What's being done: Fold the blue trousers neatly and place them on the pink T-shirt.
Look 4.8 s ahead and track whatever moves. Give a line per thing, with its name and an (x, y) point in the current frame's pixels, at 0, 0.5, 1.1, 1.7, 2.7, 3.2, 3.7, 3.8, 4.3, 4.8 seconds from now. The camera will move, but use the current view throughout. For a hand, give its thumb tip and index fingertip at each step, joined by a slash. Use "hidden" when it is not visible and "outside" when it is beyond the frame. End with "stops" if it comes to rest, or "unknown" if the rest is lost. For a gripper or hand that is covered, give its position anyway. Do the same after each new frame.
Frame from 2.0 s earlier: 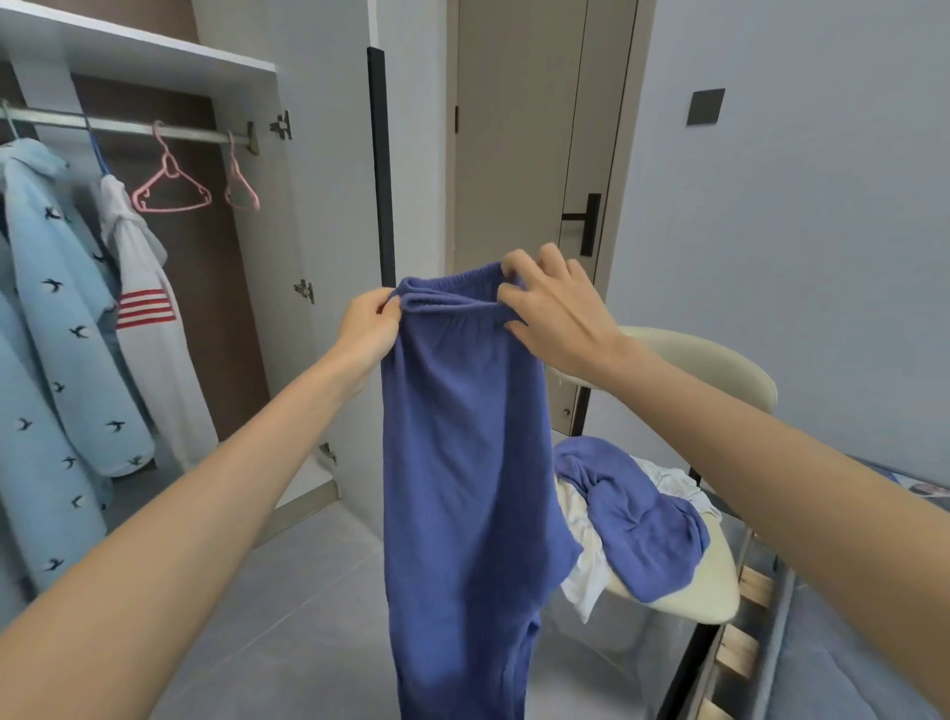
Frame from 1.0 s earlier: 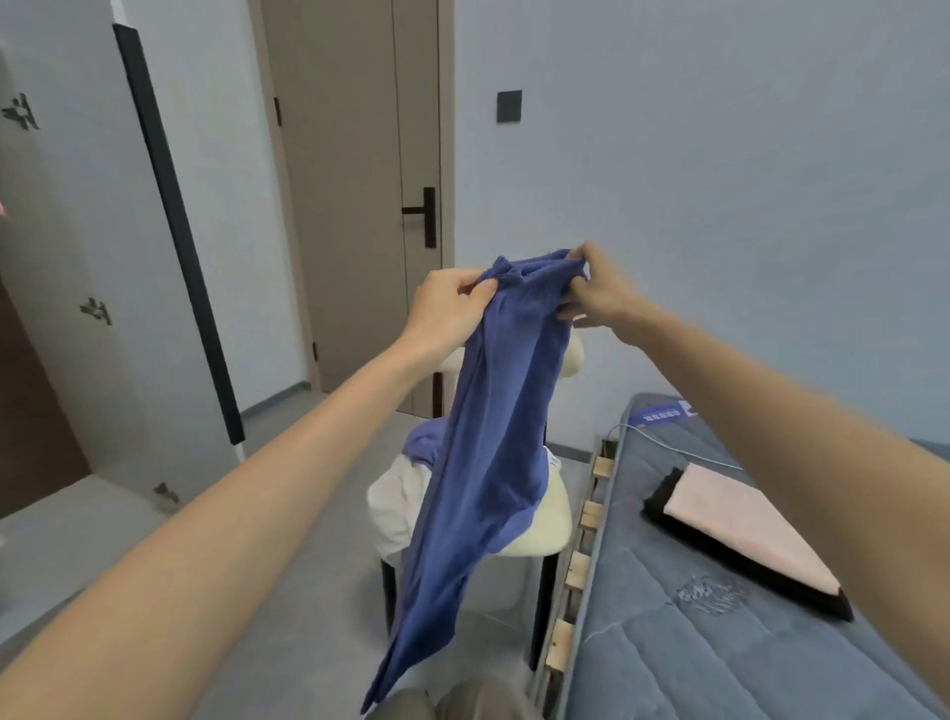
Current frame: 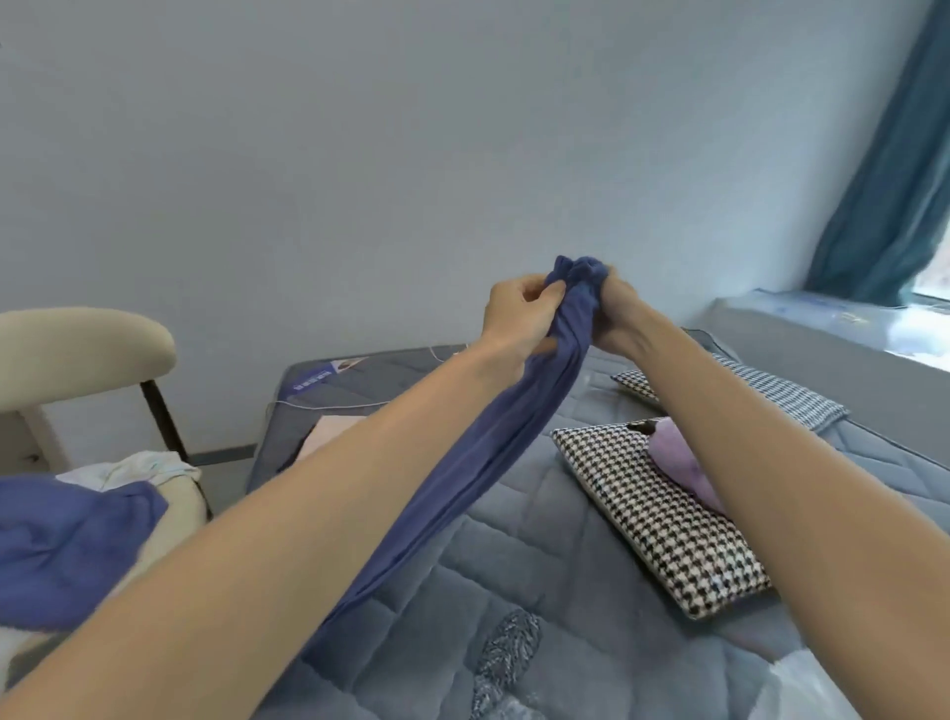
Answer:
blue trousers: (468, 468) (493, 628) (391, 623) (395, 622) (396, 625) (395, 624) (384, 621) (384, 621) (393, 618) (402, 619)
left hand: (559, 287)/(569, 295) (574, 441)/(585, 450) (457, 622)/(460, 628) (448, 592)/(446, 613) (477, 565)/(467, 568) (484, 569)/(465, 558) (478, 570)/(481, 581) (477, 574)/(480, 579) (497, 607)/(489, 600) (510, 600)/(496, 560)
right hand: (562, 282)/(565, 285) (597, 396)/(585, 391) (462, 538)/(449, 541) (542, 538)/(531, 515) (534, 525)/(559, 532) (557, 526)/(558, 517) (518, 656)/(534, 627) (542, 657)/(542, 641) (616, 662)/(607, 656) (594, 612)/(604, 615)

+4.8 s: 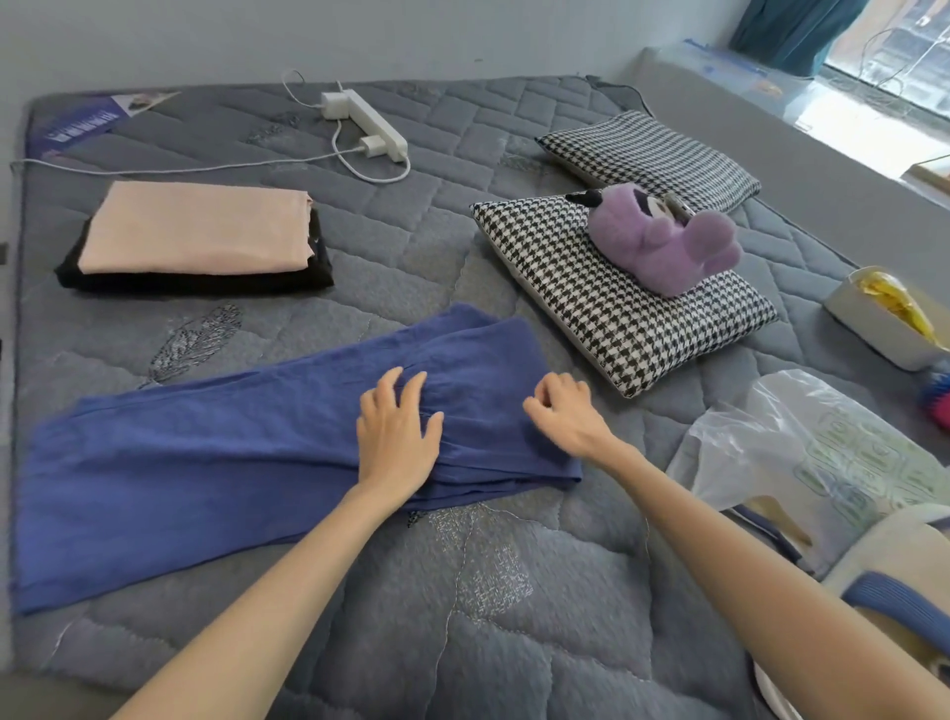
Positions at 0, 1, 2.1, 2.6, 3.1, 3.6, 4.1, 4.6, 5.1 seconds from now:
blue trousers: (304, 445) (272, 448) (241, 463) (243, 460) (252, 454) (217, 459) (117, 500) (136, 490) (137, 493)
left hand: (439, 407)/(417, 366) (344, 411)/(351, 375) (243, 428)/(242, 448) (243, 400)/(250, 402) (249, 411)/(213, 383) (171, 447)/(182, 421) outside/(28, 510) (46, 504)/(31, 510) (33, 460)/(70, 492)
right hand: (528, 405)/(539, 406) (448, 336)/(436, 334) (357, 416)/(356, 383) (366, 390)/(384, 389) (367, 379)/(380, 399) (266, 347)/(285, 359) (96, 435)/(109, 403) (196, 462)/(219, 405) (180, 426)/(210, 428)

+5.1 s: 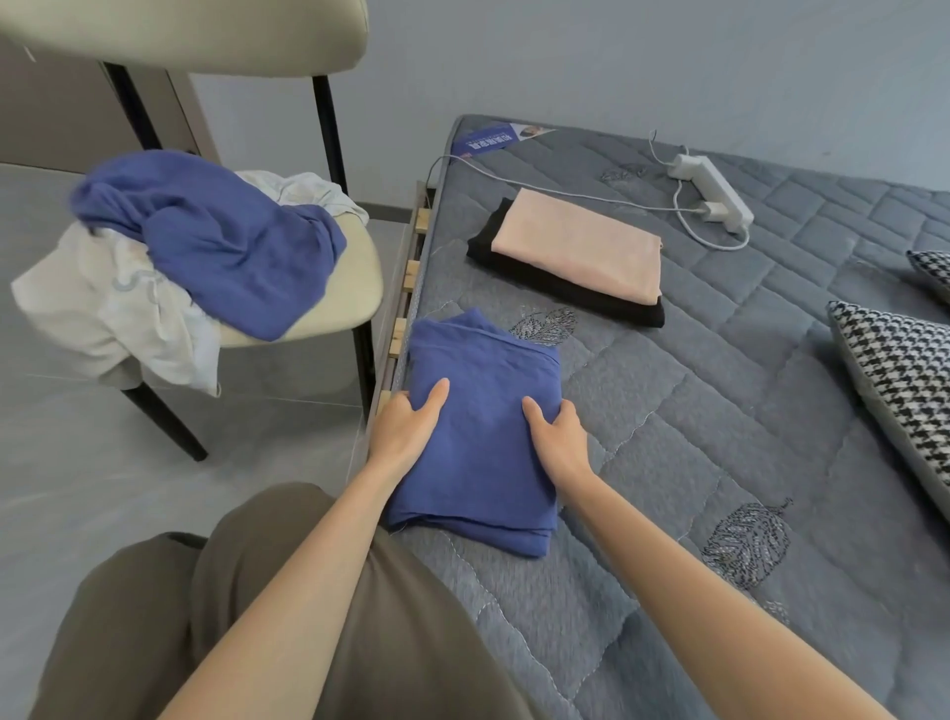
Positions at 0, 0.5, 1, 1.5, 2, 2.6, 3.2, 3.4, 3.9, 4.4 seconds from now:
blue trousers: (479, 434) (492, 431) (535, 305) (551, 258) (550, 268) (550, 247) (573, 264) (569, 259) (570, 261) (581, 248)
left hand: (445, 376)/(440, 409) (463, 369)/(460, 371) (518, 227)/(507, 219) (548, 207)/(517, 211) (562, 226)/(553, 240) (564, 206)/(563, 217) (511, 217)/(507, 228) (490, 225)/(501, 233) (489, 224)/(488, 234) (406, 230)/(407, 225)
right hand: (528, 396)/(539, 409) (544, 374)/(548, 391) (586, 207)/(577, 212) (601, 173)/(609, 165) (618, 235)/(630, 252) (605, 212)/(623, 212) (650, 245)/(685, 230) (612, 217)/(625, 187) (582, 232)/(585, 216) (503, 209)/(496, 192)

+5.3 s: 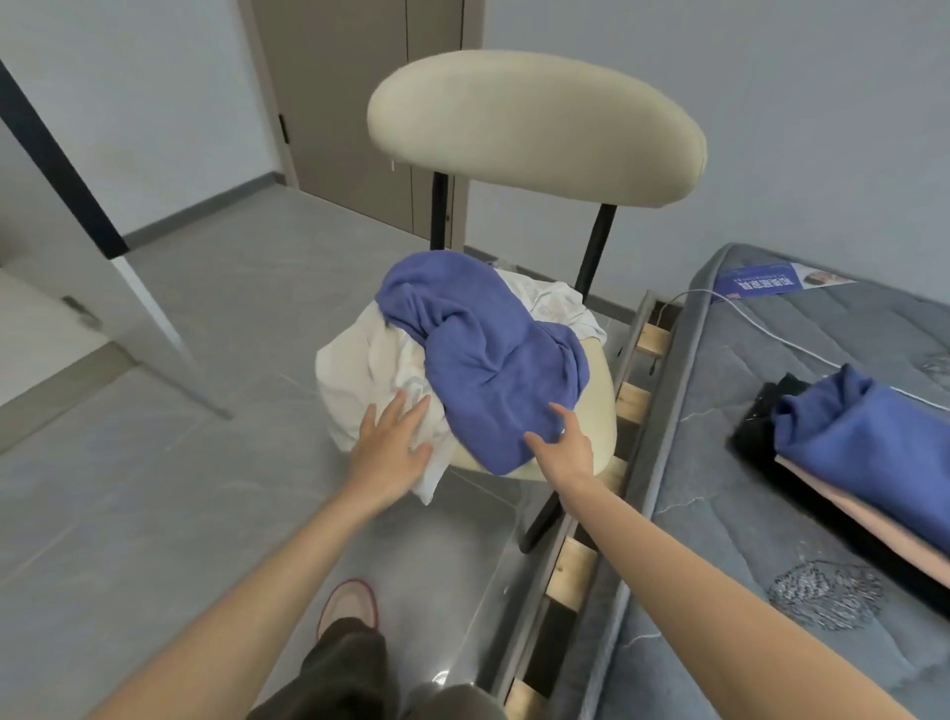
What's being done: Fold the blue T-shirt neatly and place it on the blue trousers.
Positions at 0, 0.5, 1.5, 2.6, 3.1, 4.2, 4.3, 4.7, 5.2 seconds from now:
blue T-shirt with leaf embroidery: (487, 356) (472, 337) (619, 535) (259, 494) (190, 608) (130, 505) (127, 559) (129, 581) (80, 531)
left hand: (426, 434)/(422, 389) (440, 425)/(427, 364) unknown
right hand: (527, 431)/(548, 403) (550, 362)/(545, 344) unknown

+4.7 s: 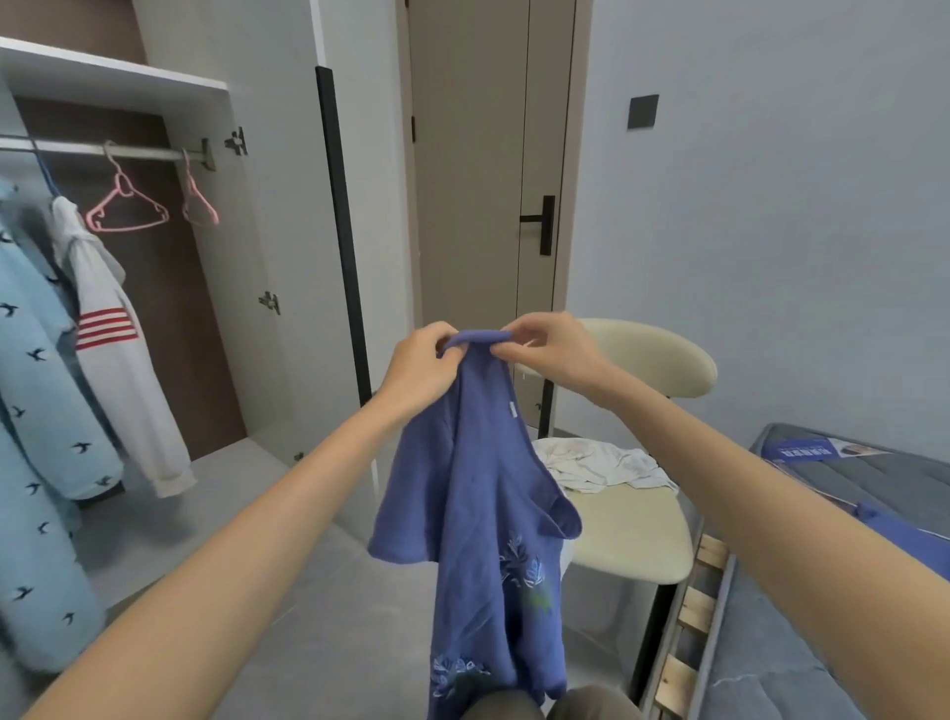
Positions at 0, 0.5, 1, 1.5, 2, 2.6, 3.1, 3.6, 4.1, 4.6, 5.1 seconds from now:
blue T-shirt with leaf embroidery: (478, 527) (443, 519) (412, 504) (478, 470) (712, 495) hidden outside outside outside outside outside
left hand: (456, 338)/(461, 352) (431, 306)/(442, 319) (329, 296)/(339, 308) (337, 291)/(346, 304) (581, 209)/(587, 226) outside outside (890, 545)/(874, 556) (875, 562)/(866, 576) (949, 707)/(931, 659) outside/(909, 678)
right hand: (493, 351)/(493, 345) (493, 554)/(485, 470) (527, 385)/(526, 402) (606, 244)/(594, 251) outside unknown

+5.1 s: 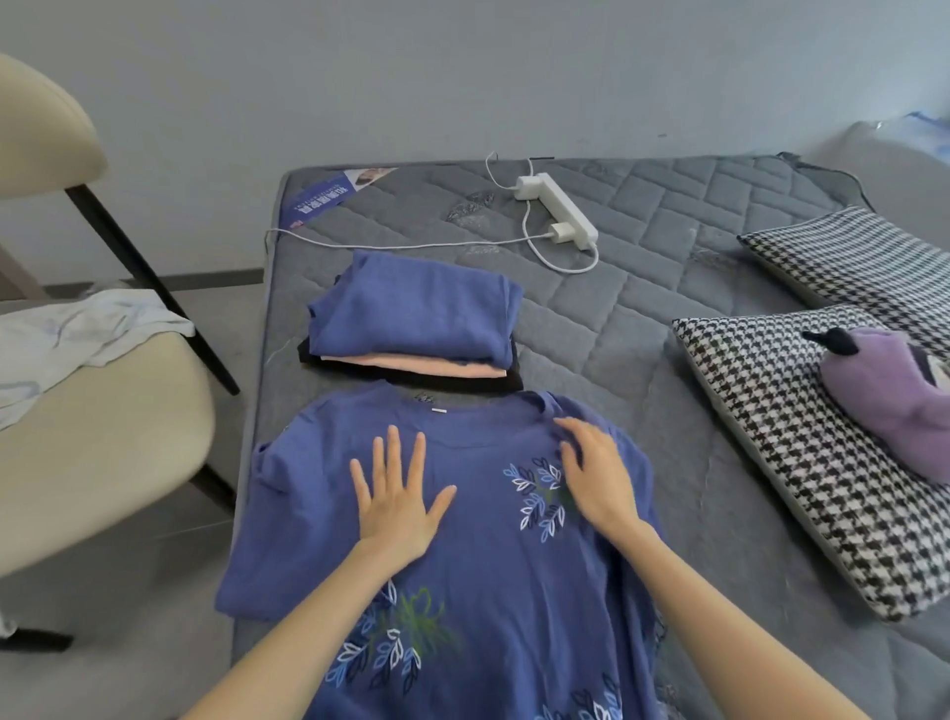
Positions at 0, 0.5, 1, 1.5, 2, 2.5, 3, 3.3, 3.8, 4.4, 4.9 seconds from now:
blue T-shirt with leaf embroidery: (453, 572) (452, 591) (455, 594) (449, 591) (473, 613) (482, 589) (450, 563) (435, 559) (432, 556) (466, 545) (441, 542)
left hand: (449, 481)/(412, 430) (536, 530)/(497, 469) (536, 532)/(498, 469) (531, 534)/(499, 471) (391, 490)/(384, 472) (285, 510)/(270, 505) (224, 508)/(214, 520) (171, 531)/(167, 555) (135, 540)/(155, 548) (219, 491)/(254, 526) (172, 487)/(183, 493)
right hand: (566, 444)/(559, 419) (635, 486)/(641, 511) (723, 482)/(723, 487) (701, 496)/(690, 528) (645, 495)/(645, 476) (430, 459)/(423, 451) (274, 462)/(265, 439) (250, 463)/(256, 464) (238, 457)/(233, 469) (374, 408)/(394, 406) (354, 377)/(356, 379)

